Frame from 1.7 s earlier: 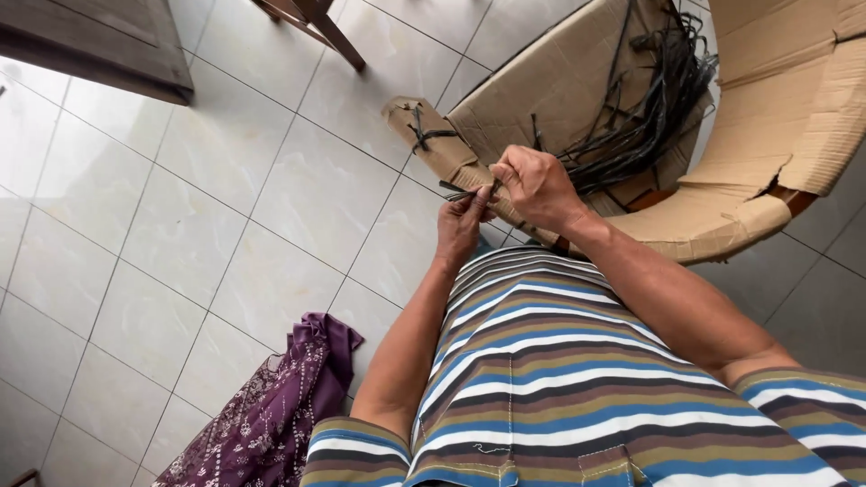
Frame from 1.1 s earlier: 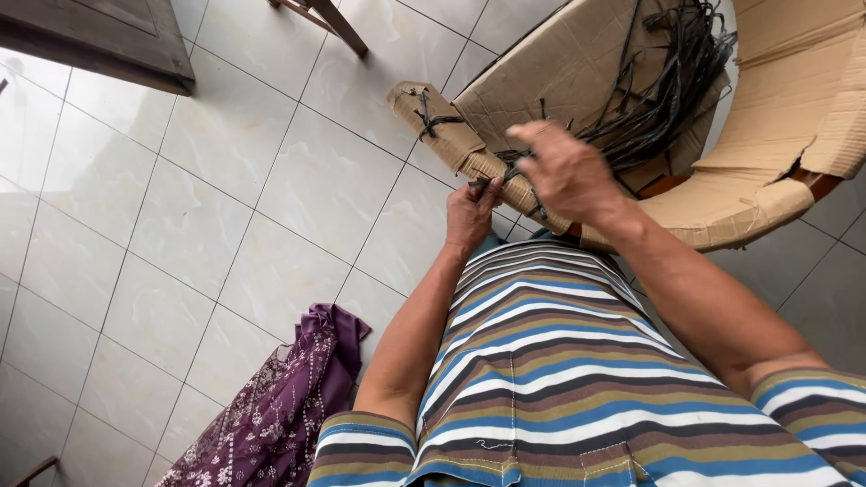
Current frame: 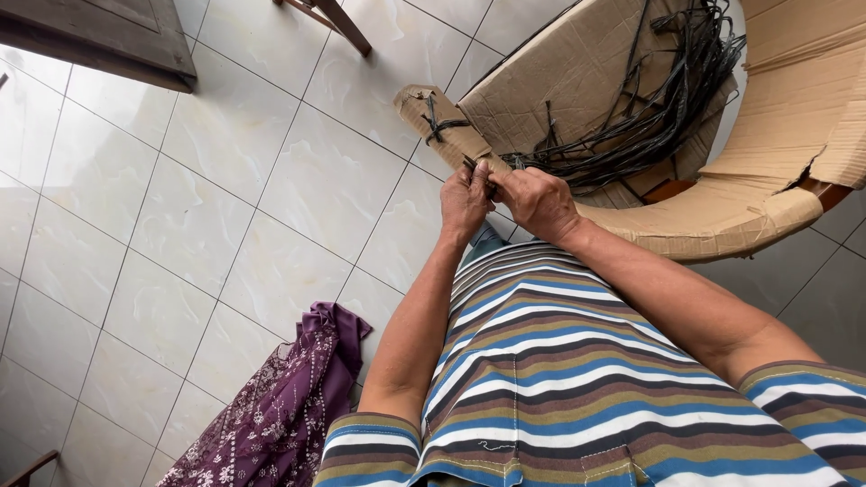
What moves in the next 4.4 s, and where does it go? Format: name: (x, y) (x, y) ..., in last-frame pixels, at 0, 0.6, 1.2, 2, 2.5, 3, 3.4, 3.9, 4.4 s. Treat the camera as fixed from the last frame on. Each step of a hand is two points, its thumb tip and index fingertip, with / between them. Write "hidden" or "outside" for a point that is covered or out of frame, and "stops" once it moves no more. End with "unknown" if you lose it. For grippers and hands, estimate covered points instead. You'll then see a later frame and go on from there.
black plastic twine piece: (484, 180) (494, 191) (505, 195) (516, 185) (529, 178) (511, 165) (503, 160) (507, 161) (496, 174)
left hand: (485, 163)/(494, 182) (482, 174)/(481, 170) (506, 195)/(494, 198) (501, 206)/(503, 217) (521, 186)/(521, 180) (514, 181)/(517, 182) (507, 171)/(509, 176) (511, 189)/(501, 167) (507, 190)/(498, 166)
right hand: (496, 187)/(495, 183) (507, 195)/(506, 203) (502, 184)/(503, 195) (539, 164)/(551, 174) (545, 165)/(554, 180) (520, 171)/(508, 175) (517, 178)/(509, 179) (514, 172)/(515, 170) (513, 178)/(504, 177)

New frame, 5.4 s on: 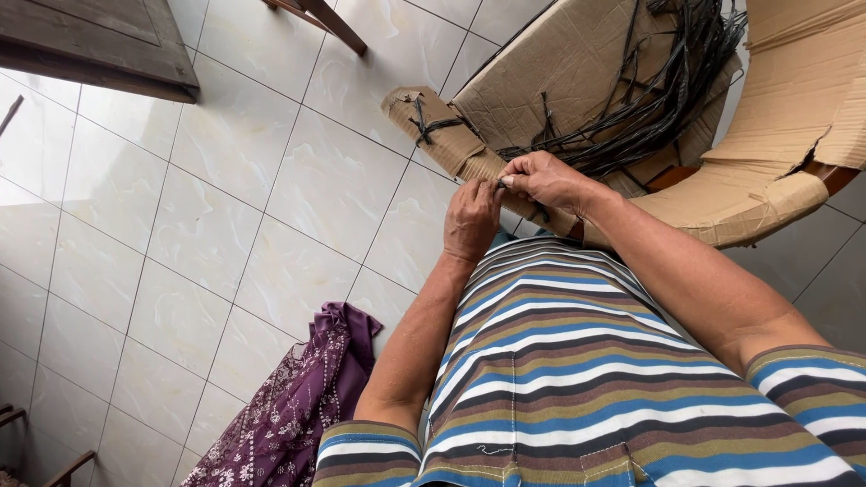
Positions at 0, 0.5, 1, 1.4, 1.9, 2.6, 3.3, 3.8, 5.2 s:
cardboard-wrapped wooden chair: (655, 122) (655, 122) (655, 122) (659, 124) (679, 112) (677, 115) (663, 130) (655, 125) (648, 93)
left hand: (503, 189)/(495, 187) (503, 188)/(492, 193) (485, 199)/(480, 202) (555, 190)/(542, 194) (570, 174)/(556, 185) (564, 172)/(555, 181) (570, 174)/(556, 183) (570, 172)/(555, 184) (555, 166)/(550, 175)
right hand: (502, 181)/(503, 188) (502, 169)/(505, 177) (539, 172)/(540, 168) (633, 202)/(634, 198) (684, 199)/(694, 206) (692, 197)/(699, 201) (695, 197)/(702, 196) (693, 199)/(700, 198) (641, 86)/(642, 65)

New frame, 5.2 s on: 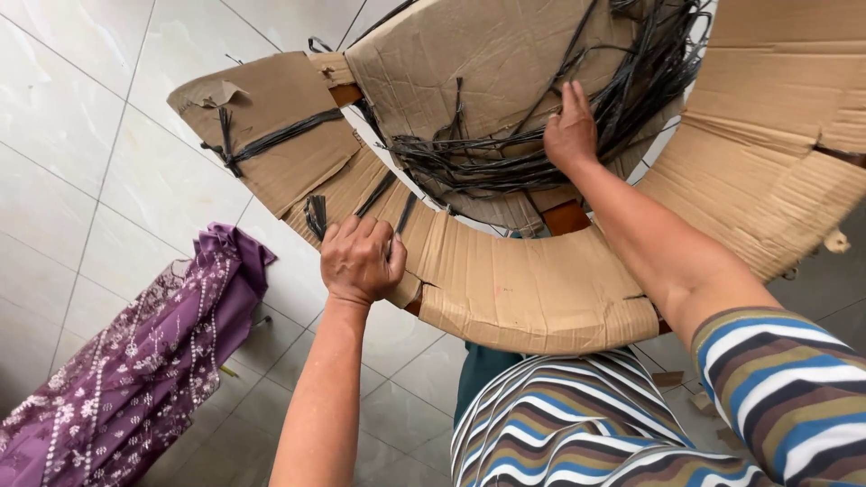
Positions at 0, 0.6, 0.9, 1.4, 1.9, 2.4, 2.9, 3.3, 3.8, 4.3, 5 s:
cardboard-wrapped wooden chair: (541, 149) (580, 171) (552, 183) stops
black plastic twine piece: (568, 73) (447, 309) (444, 368) (391, 394) (452, 370) (647, 233) (497, 222) (491, 221) (566, 241) (562, 269) (557, 312)
left hand: (391, 239)/(382, 250) (394, 233)/(385, 236) (400, 269)/(400, 248) (420, 376)/(447, 362) (380, 363)/(409, 369) (409, 336)/(429, 342) (459, 278)/(461, 277) (468, 279)/(474, 284) (449, 326)/(456, 337) (473, 440)/(483, 446) (466, 351)/(476, 354)
right hand: (553, 117)/(565, 87) (463, 358)/(441, 319) (461, 409)/(433, 379) (435, 421)/(426, 371) (535, 365)/(538, 370) (660, 240)/(657, 249) (507, 216)/(506, 217) (491, 222)/(490, 227) (549, 225)/(556, 223) (598, 330)/(598, 325) (566, 311)/(566, 303)

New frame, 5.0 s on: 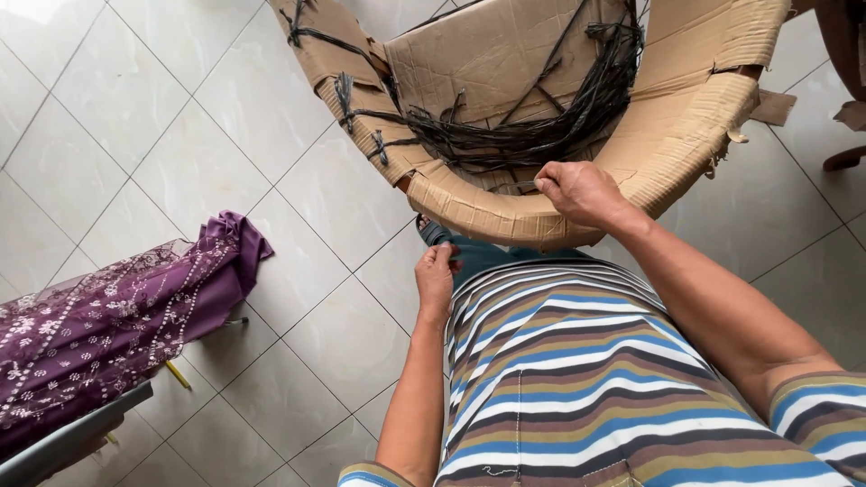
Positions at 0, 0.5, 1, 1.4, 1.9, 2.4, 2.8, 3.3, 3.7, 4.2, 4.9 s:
black plastic twine piece: (530, 187) (507, 187) (505, 167) (506, 172) (525, 187) (486, 201) (489, 210) (470, 184) (470, 182) (481, 214) (444, 218)
left hand: (449, 242)/(456, 249) (469, 232)/(472, 235) (479, 249)/(480, 259) (461, 237)/(461, 251) (429, 256)/(436, 275) (502, 207)/(510, 223) (487, 221)/(484, 202) (473, 198)/(479, 198) (477, 198)/(481, 198) (480, 210)/(487, 198) (468, 210)/(477, 235)
right hand: (538, 179)/(539, 183) (523, 192)/(531, 203) (523, 180)/(528, 192) (525, 186)/(524, 186) (552, 182)/(540, 178) (489, 230)/(479, 234) (491, 187)/(494, 208) (532, 168)/(520, 153) (535, 179)/(526, 167) (494, 213)/(477, 208) (471, 223)/(455, 208)

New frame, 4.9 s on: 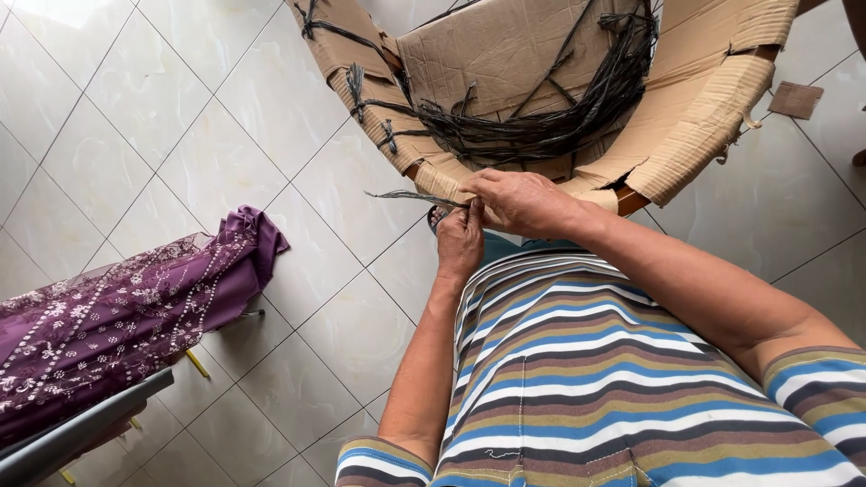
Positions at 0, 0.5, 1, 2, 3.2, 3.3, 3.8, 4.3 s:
black plastic twine piece: (453, 203) (453, 206) (470, 212) (478, 218) (479, 213) (479, 211) (454, 212) (484, 206)
left hand: (477, 196)/(487, 222) (466, 196)/(481, 222) (456, 196)/(470, 214) (486, 218)/(484, 231) (456, 215)/(494, 218) (460, 213)/(484, 216) (438, 202)/(464, 199) (454, 215)/(469, 228)
right hand: (480, 206)/(464, 191) (494, 202)/(485, 196) (483, 217)/(488, 217) (480, 203)/(484, 219) (482, 199)/(484, 210) (483, 197)/(483, 209) (481, 195)/(482, 207) (501, 180)/(509, 186)

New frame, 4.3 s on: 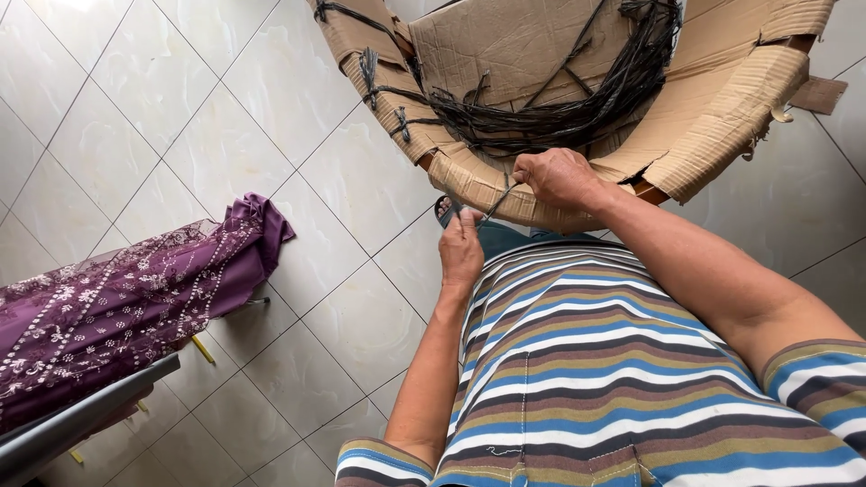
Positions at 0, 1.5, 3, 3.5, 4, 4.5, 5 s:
black plastic twine piece: (498, 200) (515, 187) (493, 188) (498, 185) stops
left hand: (467, 209)/(481, 222) (511, 189)/(503, 174) (488, 188)/(494, 177) (493, 196)/(477, 176) (495, 194)/(476, 178) (497, 194)/(475, 180) (488, 199)/(475, 179)
right hand: (516, 174)/(523, 181) (528, 169)/(528, 178) (503, 191)/(500, 195) (505, 188)/(505, 194) (506, 190)/(505, 193) (497, 189)/(497, 177) (515, 153)/(510, 174)

